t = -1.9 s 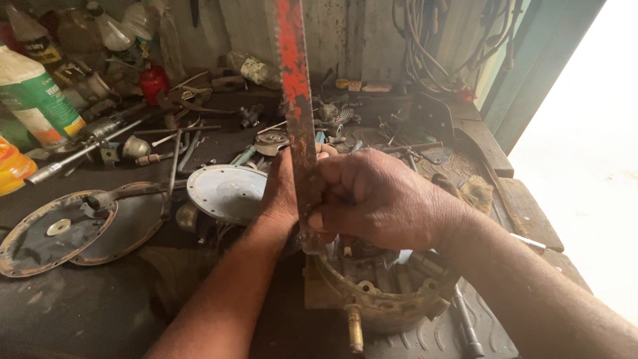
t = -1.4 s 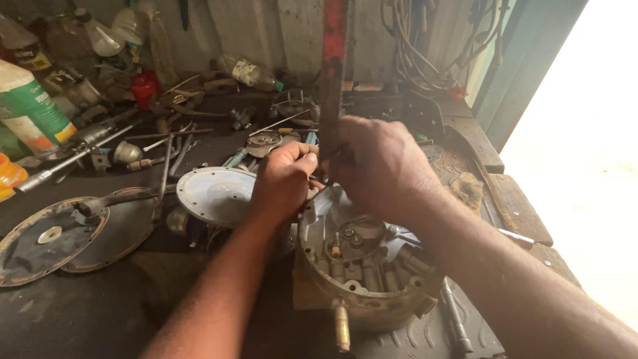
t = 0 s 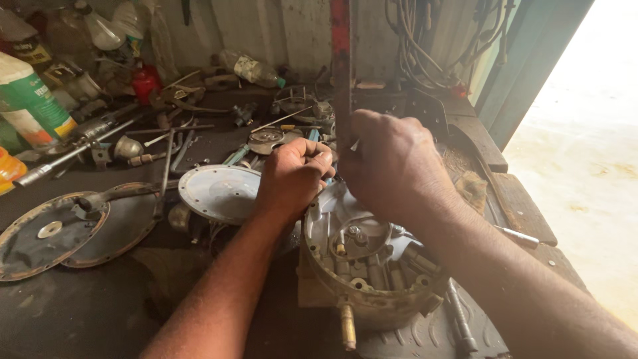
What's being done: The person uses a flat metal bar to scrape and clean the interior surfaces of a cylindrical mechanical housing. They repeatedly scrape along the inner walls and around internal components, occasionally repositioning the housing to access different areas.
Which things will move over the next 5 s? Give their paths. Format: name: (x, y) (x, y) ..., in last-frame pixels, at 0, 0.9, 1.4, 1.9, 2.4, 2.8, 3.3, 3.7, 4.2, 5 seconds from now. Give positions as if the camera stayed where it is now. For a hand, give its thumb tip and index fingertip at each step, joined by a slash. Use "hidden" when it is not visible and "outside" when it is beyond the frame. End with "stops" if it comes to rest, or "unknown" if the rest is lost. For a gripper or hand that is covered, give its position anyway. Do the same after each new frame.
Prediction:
flat metal bar with worn red paint: (342, 75) (303, 64) (442, 49) (385, 95) (498, 76) (482, 113) (455, 94) (473, 98) (480, 81) (485, 64)
cylindrical metal housing: (371, 254) (366, 255) (377, 242) (382, 243) (369, 222) (344, 221) (343, 219) (345, 221) (358, 196) (359, 194)
left hand: (328, 155)/(331, 160) (351, 132)/(347, 148) (372, 120)/(378, 128) (378, 267)/(317, 210) (294, 148)/(286, 145) (293, 104)/(283, 114) (304, 134)/(316, 146) (320, 154)/(319, 153) (320, 140)/(318, 143) (314, 137)/(317, 143)
right hand: (353, 139)/(351, 144) (353, 156)/(354, 163) (412, 127)/(401, 117) (387, 144)/(367, 136) (437, 141)/(426, 132) (428, 164)/(414, 156) (426, 155)/(419, 150) (407, 167)/(400, 160) (426, 126)/(420, 124) (437, 127)/(426, 125)

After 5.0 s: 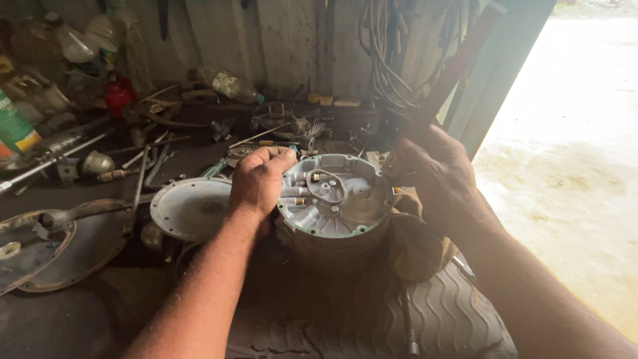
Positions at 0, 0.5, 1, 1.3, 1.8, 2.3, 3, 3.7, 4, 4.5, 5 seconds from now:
flat metal bar with worn red paint: (441, 90) (421, 89) (423, 94) (422, 95) (413, 97) (392, 103) (384, 110) (362, 110) (354, 110) (342, 111) (386, 110)
right hand: (402, 144)/(393, 143) (398, 153)/(393, 154) (402, 160)/(398, 163) (401, 165)/(400, 164) (391, 168)/(395, 161) (377, 180)/(390, 175) (384, 182)/(386, 174) (375, 192)/(376, 180) (368, 199)/(362, 190) (362, 204)/(363, 193) (383, 192)/(375, 187)

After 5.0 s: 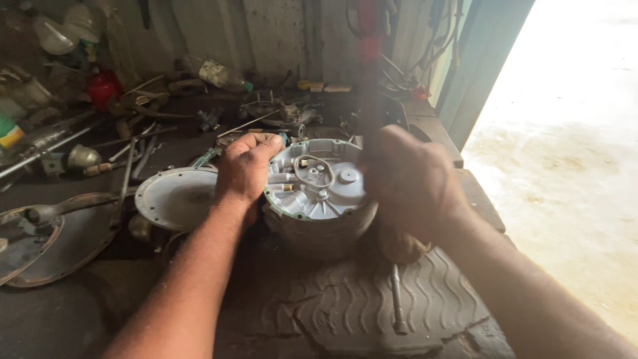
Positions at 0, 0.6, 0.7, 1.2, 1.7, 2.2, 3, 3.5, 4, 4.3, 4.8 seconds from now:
flat metal bar with worn red paint: (370, 90) (379, 86) (401, 80) (417, 81) (404, 79) (403, 79) (402, 81) (361, 97) (370, 96) (358, 97) (349, 98)
right hand: (370, 176)/(361, 170) (365, 159)/(389, 150) (376, 150)/(385, 141) (380, 145)/(384, 132) (378, 150)/(377, 129) (378, 155)/(381, 137) (372, 153)/(377, 144) (363, 174)/(363, 158) (363, 175)/(364, 164) (354, 181)/(355, 166) (351, 184)/(345, 168)

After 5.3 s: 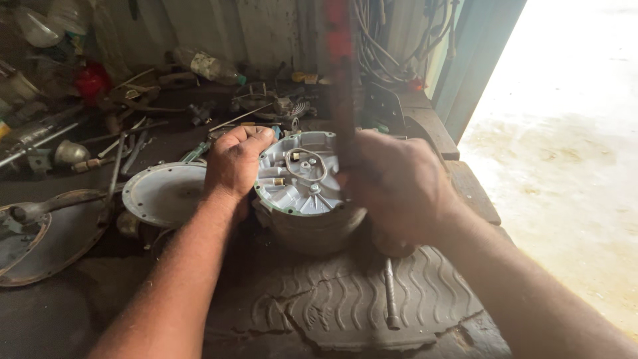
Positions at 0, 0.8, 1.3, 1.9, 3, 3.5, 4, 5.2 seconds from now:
flat metal bar with worn red paint: (342, 92) (363, 92) (336, 95) (350, 93) (316, 98) (358, 90) (377, 66) (374, 80)
right hand: (343, 174)/(337, 159) (354, 170)/(357, 157) (343, 181)/(349, 169) (345, 170)/(346, 159) (341, 192)/(339, 182) (350, 163)/(358, 157) (371, 142)/(369, 132) (374, 164)/(378, 158)

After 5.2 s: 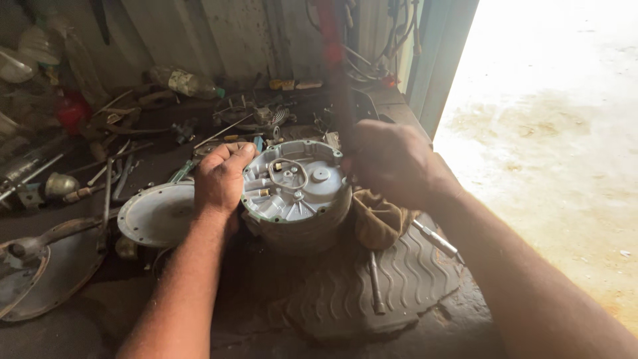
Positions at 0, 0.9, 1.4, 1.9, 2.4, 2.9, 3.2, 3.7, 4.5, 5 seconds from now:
flat metal bar with worn red paint: (339, 85) (257, 130) (311, 95) (413, 93) (362, 85) (391, 153) (419, 181) (413, 190) (414, 178) (404, 198)
right hand: (348, 163)/(352, 157) (319, 207)/(313, 196) (322, 180)/(314, 165) (340, 170)/(336, 150) (334, 158)/(338, 152) (301, 195)/(318, 188) (286, 215)/(300, 197) (292, 213)/(296, 207) (292, 211)/(290, 208) (275, 235)/(277, 224)

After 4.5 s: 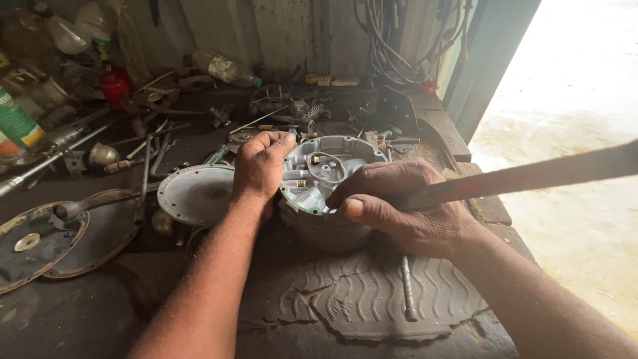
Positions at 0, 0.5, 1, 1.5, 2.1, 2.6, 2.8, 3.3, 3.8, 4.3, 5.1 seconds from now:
flat metal bar with worn red paint: (474, 186) (462, 206) (392, 65) (367, 129) (360, 155) (343, 181) (356, 163) (322, 187) (362, 166) (347, 172) (351, 168)
left hand: (289, 136)/(293, 144) (289, 135)/(293, 142) (293, 136)/(294, 142) (289, 135)/(294, 140) (288, 133)/(292, 142) (280, 120)/(293, 143) (272, 118)/(292, 144) (273, 117)/(291, 140) (275, 118)/(291, 140) (274, 119)/(291, 142) (280, 122)/(292, 144)
right hand: (345, 206)/(335, 202) (325, 227)/(322, 216) (379, 137)/(401, 127) (387, 159)/(389, 145) (391, 179)/(376, 166) (368, 190)/(351, 172) (374, 182)/(364, 174) (380, 199)/(356, 189) (366, 177)/(354, 164) (378, 185)/(355, 174) (356, 173)/(327, 164)

